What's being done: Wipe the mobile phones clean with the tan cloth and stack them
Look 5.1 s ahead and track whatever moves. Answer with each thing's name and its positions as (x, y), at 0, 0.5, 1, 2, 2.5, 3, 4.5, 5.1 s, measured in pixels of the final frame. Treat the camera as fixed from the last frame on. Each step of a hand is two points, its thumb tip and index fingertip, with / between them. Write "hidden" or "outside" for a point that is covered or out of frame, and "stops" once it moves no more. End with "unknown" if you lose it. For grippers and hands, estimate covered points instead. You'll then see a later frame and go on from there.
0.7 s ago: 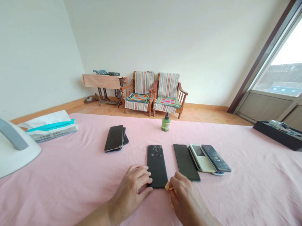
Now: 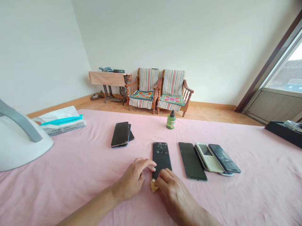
dark blue-gray smartphone: (162, 161) (161, 160) (159, 159) (162, 166) (161, 162) (165, 163) (157, 155) (157, 155)
tan cleaning cloth: (154, 185) (161, 179) (156, 173) (152, 148) (165, 173) (180, 170) (184, 177) (168, 143)
left hand: (139, 177)/(156, 168) (145, 188)/(154, 192) (150, 192)/(154, 196) (145, 192)/(155, 192) (151, 183)/(157, 189) (169, 186)/(168, 169) (154, 162)/(152, 170) (154, 172)/(156, 169)
right hand: (158, 186)/(155, 193) (166, 172)/(161, 178) (161, 166)/(155, 172) (156, 145)/(151, 149) (171, 172)/(164, 178) (186, 169)/(178, 169) (185, 167)/(180, 169) (170, 137)/(166, 137)

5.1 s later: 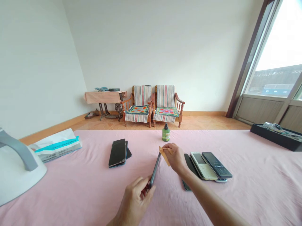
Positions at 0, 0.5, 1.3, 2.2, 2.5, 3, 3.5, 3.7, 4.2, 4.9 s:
dark blue-gray smartphone: (155, 169) (155, 166) (154, 169) (153, 170) (154, 172) (154, 177) (154, 174) stops
tan cleaning cloth: (164, 156) (152, 182) (157, 161) (151, 175) (158, 161) (165, 164) (161, 168) (170, 164) (164, 156) (167, 169)
left hand: (153, 187)/(155, 184) (152, 187)/(153, 192) (150, 185)/(153, 190) (149, 185)/(153, 186) (149, 185)/(153, 187) (150, 187)/(152, 194) (149, 184)/(152, 185) (148, 182)/(148, 185) (149, 180)/(147, 185) (150, 184)/(150, 184)
right hand: (166, 149)/(162, 150) (155, 177)/(149, 181) (159, 161)/(154, 163) (156, 172)/(150, 174) (160, 160)/(156, 162) (166, 158)/(161, 159) (163, 163)/(158, 163) (171, 157)/(167, 156) (165, 150)/(161, 150) (169, 162)/(165, 164)

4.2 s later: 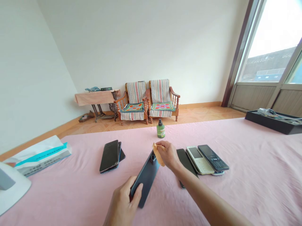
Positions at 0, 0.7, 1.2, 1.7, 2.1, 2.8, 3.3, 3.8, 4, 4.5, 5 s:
dark blue-gray smartphone: (147, 176) (149, 176) (146, 178) (149, 177) (151, 176) (154, 179) (150, 175) (150, 178) (153, 180) (153, 180) (146, 176)
tan cleaning cloth: (159, 155) (163, 167) (166, 176) (168, 169) (163, 176) (170, 166) (158, 171) (159, 171) (161, 171) (169, 191) (164, 190)
left hand: (142, 184)/(141, 190) (143, 188)/(144, 188) (143, 182)/(141, 184) (144, 184)/(146, 184) (143, 185)/(140, 192) (147, 187)/(151, 185) (144, 181)/(151, 178) (147, 186)/(139, 166) (148, 187)/(144, 169) (143, 190)/(152, 179) (133, 186)/(143, 176)
right hand: (160, 149)/(155, 149) (165, 160)/(161, 163) (169, 167)/(164, 173) (170, 160)/(165, 161) (164, 165)/(157, 165) (171, 157)/(166, 156) (164, 171)/(156, 168) (164, 170)/(157, 171) (161, 169)/(159, 170) (160, 169)/(159, 172) (160, 172)/(157, 174)

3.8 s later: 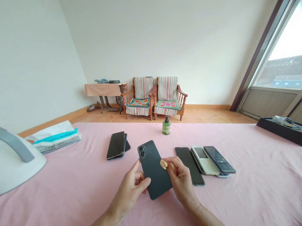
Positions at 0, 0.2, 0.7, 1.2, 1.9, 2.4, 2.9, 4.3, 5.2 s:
dark blue-gray smartphone: (154, 169) (156, 172) (158, 172) (152, 167) (146, 164) (155, 170) (154, 169) (156, 182) (152, 177)
tan cleaning cloth: (164, 164) (165, 165) (172, 184) (168, 182) (163, 175) (163, 179) (176, 184) (174, 193) (172, 192)
left hand: (152, 177)/(143, 157) (153, 177)/(148, 161) (148, 179)/(157, 171) (139, 174)/(148, 167) (143, 172)/(145, 166) (143, 176)/(152, 171) (145, 175)/(155, 169) (157, 196)/(162, 192) (150, 194)/(146, 162)
right hand: (168, 164)/(162, 164) (166, 163)/(163, 164) (165, 163)/(163, 166) (166, 165)/(162, 167) (165, 161)/(159, 159) (163, 163)/(159, 165) (179, 172)/(174, 169) (173, 179)/(168, 183) (172, 176)/(167, 180)

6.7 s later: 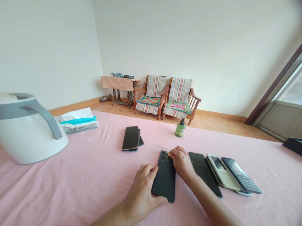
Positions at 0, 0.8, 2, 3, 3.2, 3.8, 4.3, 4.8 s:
tan cleaning cloth: (170, 155) (168, 154) (164, 158) (163, 153) (163, 158) (164, 154) (166, 157) (164, 157)
right hand: (173, 154)/(168, 157) (172, 156)/(166, 157) (168, 158)/(163, 163) (169, 158)/(163, 160) (169, 161)/(163, 162) (169, 158)/(165, 161) (169, 157)/(166, 162) (170, 167)/(161, 161)

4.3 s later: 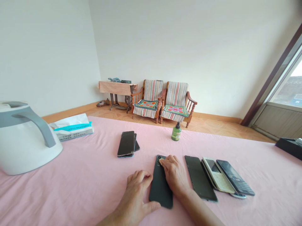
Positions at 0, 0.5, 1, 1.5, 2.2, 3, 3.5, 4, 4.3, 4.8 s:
dark blue-gray smartphone: (161, 181) (160, 181) (160, 181) (161, 181) (160, 181) (161, 181) (168, 162) stops
tan cleaning cloth: (161, 161) (159, 162) (159, 158) (161, 162) (160, 164) (171, 174) (172, 178) (170, 184) (171, 185) (170, 186)
left hand: (160, 209)/(158, 182) (160, 209)/(159, 181) (160, 209)/(159, 182) (161, 209)/(159, 183) (161, 210)/(159, 183) (160, 209)/(159, 181) (158, 181)/(156, 175) (169, 169)/(164, 175) (169, 170)/(164, 175) (169, 172)/(168, 174)
right hand: (165, 162)/(161, 168) (166, 172)/(157, 166) (168, 169)/(158, 166) (164, 164)/(159, 167) (166, 171)/(159, 171) (171, 163)/(169, 167) (175, 163)/(175, 168) (182, 167)/(179, 173) (182, 167)/(177, 173) (183, 170)/(176, 165)

